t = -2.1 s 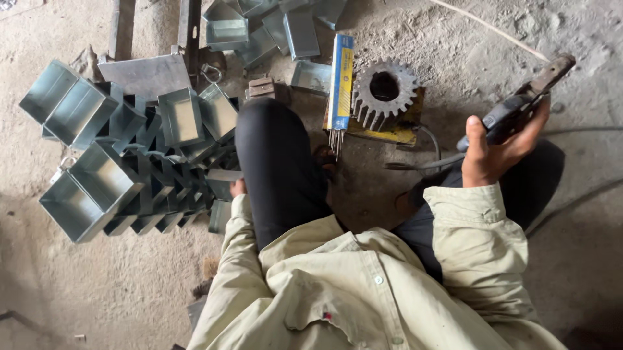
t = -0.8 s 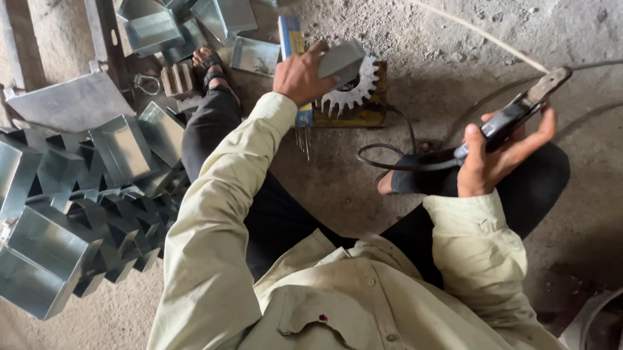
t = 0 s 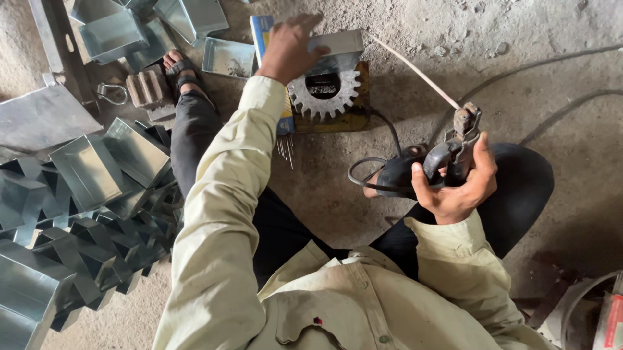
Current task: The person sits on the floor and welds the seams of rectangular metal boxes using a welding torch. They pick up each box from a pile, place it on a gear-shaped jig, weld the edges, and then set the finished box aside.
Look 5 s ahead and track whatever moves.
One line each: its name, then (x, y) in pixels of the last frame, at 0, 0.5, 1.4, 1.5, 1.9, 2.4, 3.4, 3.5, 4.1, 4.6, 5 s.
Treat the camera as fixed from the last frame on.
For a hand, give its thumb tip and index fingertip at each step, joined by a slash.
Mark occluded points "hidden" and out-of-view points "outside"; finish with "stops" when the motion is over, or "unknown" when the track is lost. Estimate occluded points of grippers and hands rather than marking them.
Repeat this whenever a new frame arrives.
welding electrode holder with rod: (456, 146) (456, 145) (457, 145) (457, 145) (468, 146) (453, 149) (442, 155) (443, 153) (442, 155) (447, 154) (467, 153)
rectangular sheet-metal box: (331, 52) (331, 51) (331, 51) (331, 51) (327, 52) (297, 33) (307, 37) (308, 37) (309, 38) (315, 42) (308, 46)
left hand: (325, 52)/(322, 15) (290, 28)/(284, 14) (280, 22)/(273, 10) (278, 20)/(271, 9) (323, 52)/(314, 28) (297, 22)/(294, 22) (301, 26)/(305, 31) (302, 26)/(304, 31) (302, 25)/(304, 30) (302, 28)/(305, 35) (305, 30)/(308, 37)
right hand: (418, 165)/(484, 136) (417, 167)/(486, 138) (417, 166)/(486, 135) (418, 166)/(487, 136) (424, 165)/(498, 141) (413, 171)/(483, 141) (406, 179)/(470, 145) (406, 178)/(470, 146) (408, 178)/(471, 145) (411, 178)/(474, 144) (423, 173)/(495, 144)

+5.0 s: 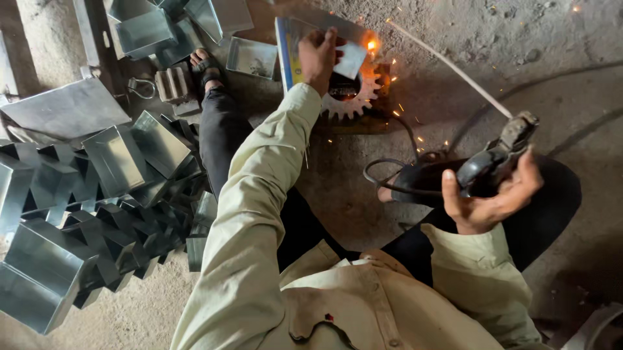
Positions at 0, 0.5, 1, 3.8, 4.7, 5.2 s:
welding electrode holder with rod: (497, 156) (512, 148) (493, 155) (489, 148) (482, 155) (485, 154)
rectangular sheet-metal box: (336, 44) (339, 60) (343, 56) (338, 59) (340, 45) (334, 35)
left hand: (334, 28)/(336, 35) (330, 75)/(334, 66) (339, 38)/(340, 38) (325, 40)/(318, 36) (334, 33)/(333, 33) (333, 31)/(321, 26)
right hand: (449, 174)/(528, 147) (458, 171)/(539, 153) (447, 179)/(520, 152) (444, 174)/(521, 143) (441, 181)/(513, 150) (441, 179)/(519, 147)

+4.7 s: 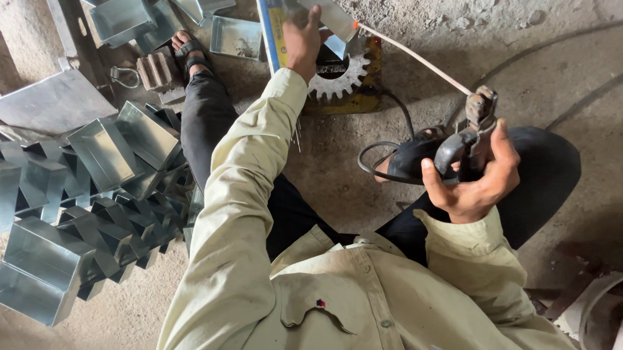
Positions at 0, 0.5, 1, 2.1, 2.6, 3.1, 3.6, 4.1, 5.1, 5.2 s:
welding electrode holder with rod: (470, 134) (473, 133) (453, 131) (455, 131) (453, 131) (467, 130) (487, 133) (493, 130) (454, 112) (462, 114)
rectangular sheet-metal box: (323, 23) (316, 12) (320, 12) (320, 15) (320, 17) (323, 17) (304, 21) hidden hidden hidden
left hand: (316, 10)/(315, 10) (314, 7)/(302, 3) (321, 4)/(317, 2) (321, 4)/(320, 4) (322, 5)/(328, 7) (324, 6)/(324, 11) (307, 1)/(303, 2) outside (190, 192)/(175, 199) (181, 202)/(166, 228)
right hand: (428, 163)/(501, 127) (429, 162)/(507, 125) (411, 155)/(484, 125) (415, 154)/(485, 122) (415, 153)/(486, 117) (425, 153)/(496, 127) (435, 152)/(518, 126) (441, 150)/(523, 127) (413, 141)/(483, 106) (420, 147)/(491, 110)

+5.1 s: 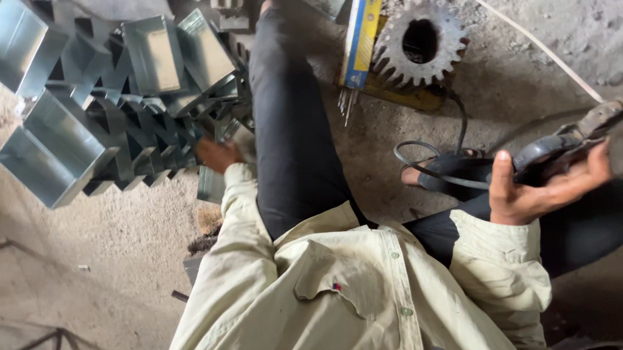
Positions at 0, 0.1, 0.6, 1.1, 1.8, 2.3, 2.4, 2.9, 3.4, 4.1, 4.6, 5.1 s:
welding electrode holder with rod: (563, 143) (570, 148) (585, 170) (618, 161) (594, 146) (576, 132) (575, 131) (576, 134) (572, 130) (609, 127) (533, 129) (554, 134)
rectangular sheet-metal box: hidden hidden (217, 174) (113, 66) (441, 10) (449, 0) outside (438, 3) (438, 3) (444, 1) stops
left hand: (224, 139)/(206, 141) (212, 146)/(189, 166) (219, 166)/(218, 168) (124, 114)/(121, 106) (430, 27)/outside (432, 20)/outside (437, 8)/outside outside outside outside outside outside
right hand: (502, 159)/(597, 146) (509, 167)/(603, 153) (519, 176)/(622, 171) (545, 170)/outside (531, 155)/outside (517, 144)/outside (515, 143)/outside (516, 143)/outside (514, 143)/(621, 124) (553, 137)/outside (491, 145)/(582, 118) (502, 146)/(601, 125)

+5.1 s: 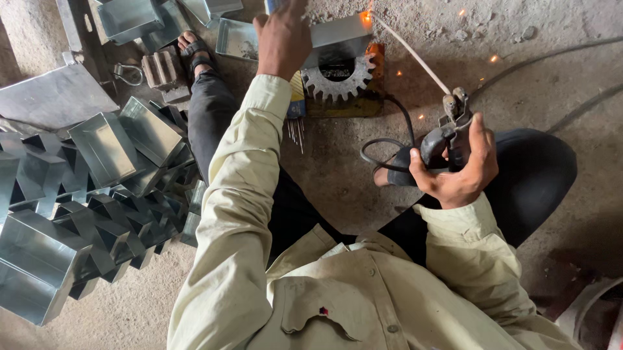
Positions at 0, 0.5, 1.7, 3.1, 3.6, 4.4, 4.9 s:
welding electrode holder with rod: (449, 131) (449, 132) (474, 128) (462, 134) (463, 132) (466, 131) (471, 135)
left hand: (304, 18)/(305, 0) (303, 14)/(301, 4) (333, 49)/(322, 25) (329, 22)/(332, 26) stops
right hand: (415, 151)/(478, 116) (416, 151)/(480, 115) (430, 150)/(509, 117) (428, 159)/(491, 122) (428, 157)/(498, 118) (430, 157)/(497, 120) (434, 160)/(504, 122)

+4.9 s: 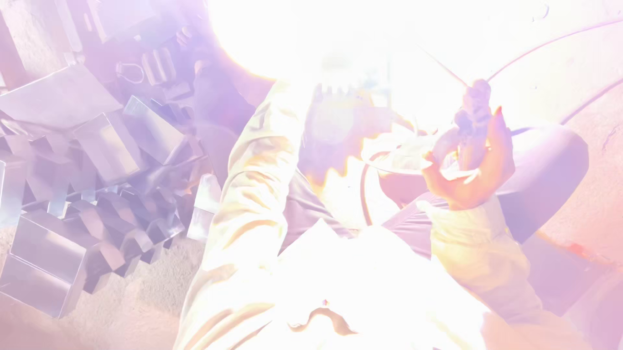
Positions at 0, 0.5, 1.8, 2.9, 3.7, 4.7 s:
welding electrode holder with rod: (465, 126) (460, 125) (482, 127) (461, 124) (464, 124) (472, 122)
rectangular sheet-metal box: (326, 18) (327, 19) (320, 23) (335, 37) hidden (332, 35)
left hand: (323, 12)/(326, 14) (324, 11)/(328, 17) (332, 22)/(327, 19) outside/(319, 4) (297, 10)/(289, 7) (336, 26)/outside
right hand: (428, 153)/(499, 112) (424, 152)/(491, 111) (434, 152)/(515, 115) (423, 150)/(494, 112) (425, 148)/(497, 112) (429, 148)/(507, 111)

